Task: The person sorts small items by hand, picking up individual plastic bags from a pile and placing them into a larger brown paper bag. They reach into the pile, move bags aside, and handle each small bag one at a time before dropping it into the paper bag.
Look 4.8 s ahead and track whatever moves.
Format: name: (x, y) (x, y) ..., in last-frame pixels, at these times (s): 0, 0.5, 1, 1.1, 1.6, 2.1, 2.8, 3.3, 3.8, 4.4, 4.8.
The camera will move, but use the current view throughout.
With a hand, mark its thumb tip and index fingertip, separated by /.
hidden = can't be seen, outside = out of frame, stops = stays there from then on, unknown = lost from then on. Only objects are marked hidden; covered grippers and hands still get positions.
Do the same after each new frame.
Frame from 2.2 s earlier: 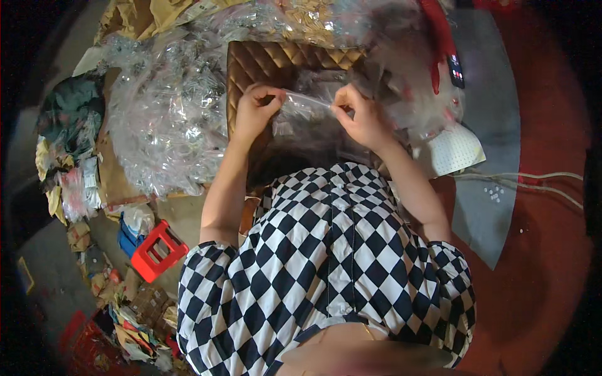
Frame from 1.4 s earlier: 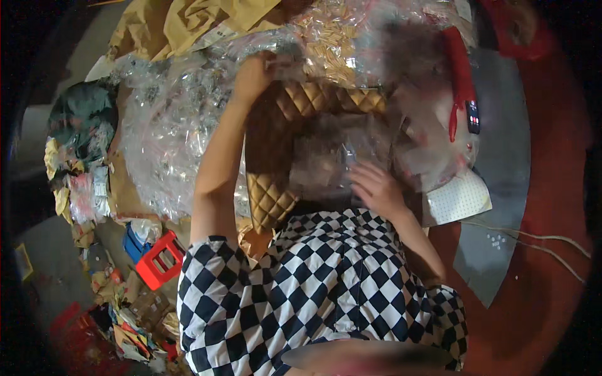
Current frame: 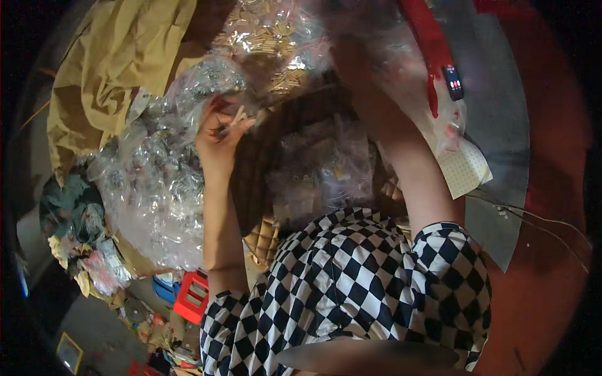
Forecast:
clear zip bag of hardware: hidden hidden hidden hidden hidden hidden (233, 173) (285, 170) (270, 167) (269, 174) (266, 168)
bunch of small clear parts packets: (245, 111) (261, 147) (258, 153) (282, 152) (338, 138) (347, 133) (348, 134) (323, 118) (270, 162) hidden hidden
left hand: (249, 119)/(243, 118) (253, 150)/(250, 150) (252, 152)/(253, 148) (275, 156)/(276, 154) (190, 212)/(185, 212) (218, 215)/(220, 209) (197, 181)/(191, 188) (279, 177)/(278, 173) (259, 188)/(267, 179) (257, 185)/(264, 180) (254, 179)/(251, 167)
right hand: (332, 58)/(336, 49) (325, 144)/(323, 134) (348, 108)/(345, 105) (327, 129)/(321, 122) (334, 137)/(328, 133) (344, 130)/(346, 117) (352, 133)/(351, 124) (324, 116)/(322, 99) (268, 156)/(265, 149) (274, 174)/(266, 170) (278, 158)/(272, 153)

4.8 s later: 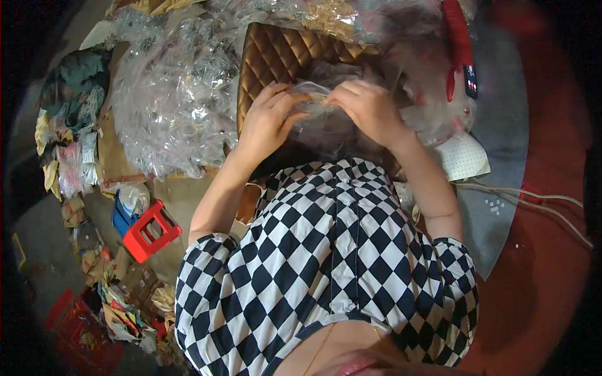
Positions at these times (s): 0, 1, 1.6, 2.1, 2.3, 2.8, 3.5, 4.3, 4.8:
clear zip bag of hardware: (318, 111) (316, 103) (310, 103) (306, 95) (318, 118) (321, 147) (321, 147) hidden hidden
bunch of small clear parts packets: hidden hidden hidden hidden hidden hidden hidden (364, 69) (319, 94)
left hand: (301, 116)/(305, 101) (319, 100)/(309, 73) (283, 91)/(282, 84) (283, 124)/(286, 112) (268, 53)/(267, 41) (250, 29)/(250, 24) (234, 19)/(230, 16) (353, 68)/(360, 66) (316, 92)/(307, 71)
right hand: (337, 105)/(335, 97) (331, 88)/(330, 83) (337, 93)/(339, 81) (316, 124)/(303, 108) (319, 156)/(309, 142) (374, 83)/(375, 69) (435, 53)/(439, 52) (378, 61)/(377, 54) (400, 115)/(400, 107)

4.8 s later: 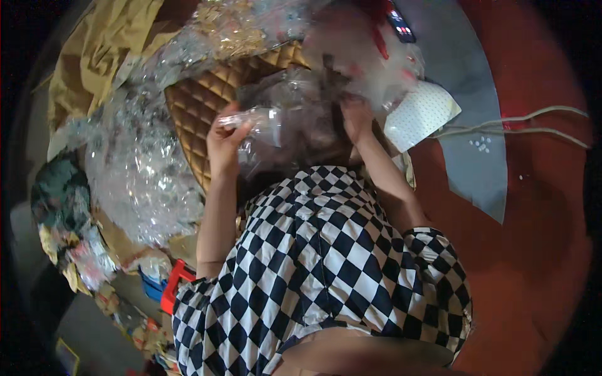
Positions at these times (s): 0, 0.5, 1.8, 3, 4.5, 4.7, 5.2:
clear zip bag of hardware: hidden hidden (210, 113) (262, 127) (269, 115) (265, 127) (271, 144)
bunch of small clear parts packets: (256, 124) (285, 117) (345, 104) hidden hidden hidden hidden
left hand: (251, 124)/(238, 106) (279, 127)/(267, 107) (180, 130)/(179, 127) (246, 132)/(253, 119) (250, 107)/(248, 102) (249, 112)/(246, 106) (186, 69)/(179, 61)
right hand: (348, 106)/(346, 98) (313, 111)/(300, 102) (350, 104)/(350, 99) (296, 111)/(289, 110) (298, 104)/(299, 93) (282, 115)/(274, 101) (301, 154)/(292, 141)

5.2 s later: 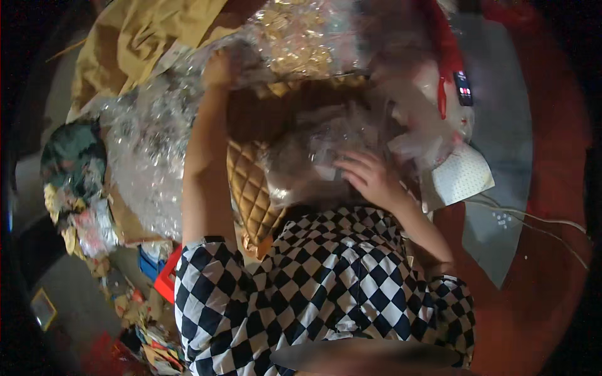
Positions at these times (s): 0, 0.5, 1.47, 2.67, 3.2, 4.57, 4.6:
clear zip bag of hardware: (331, 162) (354, 178) (354, 178) hidden hidden hidden hidden
bunch of small clear parts packets: hidden hidden (310, 56) (336, 125) (339, 133) (383, 141) (383, 141)
left hand: (250, 56)/(244, 46) (233, 49)/(229, 47) (310, 60)/(302, 58) (319, 117)/(322, 113) (332, 135)/(325, 120) (227, 145)/(231, 137) (239, 146)/(243, 138)
right hand: (352, 177)/(347, 163) (387, 53)/(394, 41) (395, 58)/(400, 53) (399, 121)/(397, 114) (342, 141)/(336, 133) (389, 146)/(391, 139) (389, 147)/(390, 140)

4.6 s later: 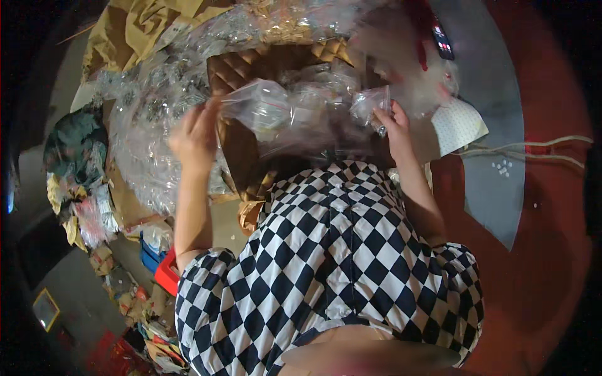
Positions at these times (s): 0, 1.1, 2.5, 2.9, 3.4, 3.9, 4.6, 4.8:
clear zip bag of hardware: (259, 105) (294, 122) (306, 105) (311, 118) (298, 113) (291, 135) (310, 166) (310, 166)
left hand: (210, 110)/(213, 100) (287, 131)/(296, 125) (308, 107)/(304, 92) (299, 107)/(300, 99) (286, 100)/(284, 94) (290, 153)/(293, 147) (233, 37)/(236, 30) (221, 29)/(221, 20)
right hand: (379, 110)/(379, 103) (317, 127)/(306, 120) (321, 103)/(321, 93) (321, 107)/(325, 97) (313, 103)/(307, 95) (324, 132)/(311, 119) (345, 60)/(348, 51) (339, 56)/(344, 53)

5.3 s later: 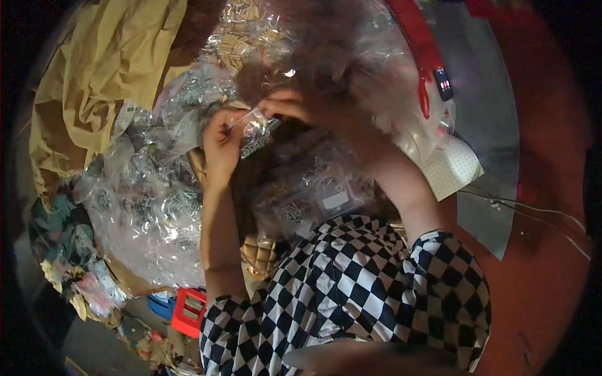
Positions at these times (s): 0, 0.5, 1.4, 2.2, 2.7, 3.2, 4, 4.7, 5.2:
clear zip bag of hardware: hidden hidden hidden hidden (167, 167) (267, 168) (270, 179) (268, 161) (271, 167)
bunch of small clear parts packets: (254, 130) (273, 138) (259, 163) (346, 134) (344, 129) (316, 123) hidden hidden hidden
left hand: (247, 121)/(246, 112) (261, 137)/(263, 132) (251, 161)/(256, 156) (176, 188)/(172, 194) (151, 179)/(146, 176) (246, 168)/(247, 161) (263, 189)/(272, 180) (265, 166)/(260, 155) (276, 157)/(274, 142)
right hand: (280, 108)/(271, 102) (339, 50)/(338, 43) (358, 105)/(352, 104) (345, 135)/(343, 126) (347, 135)/(347, 128) (326, 118)/(325, 109) (285, 176)/(282, 173) (286, 154)/(285, 151) (289, 148)/(288, 144)

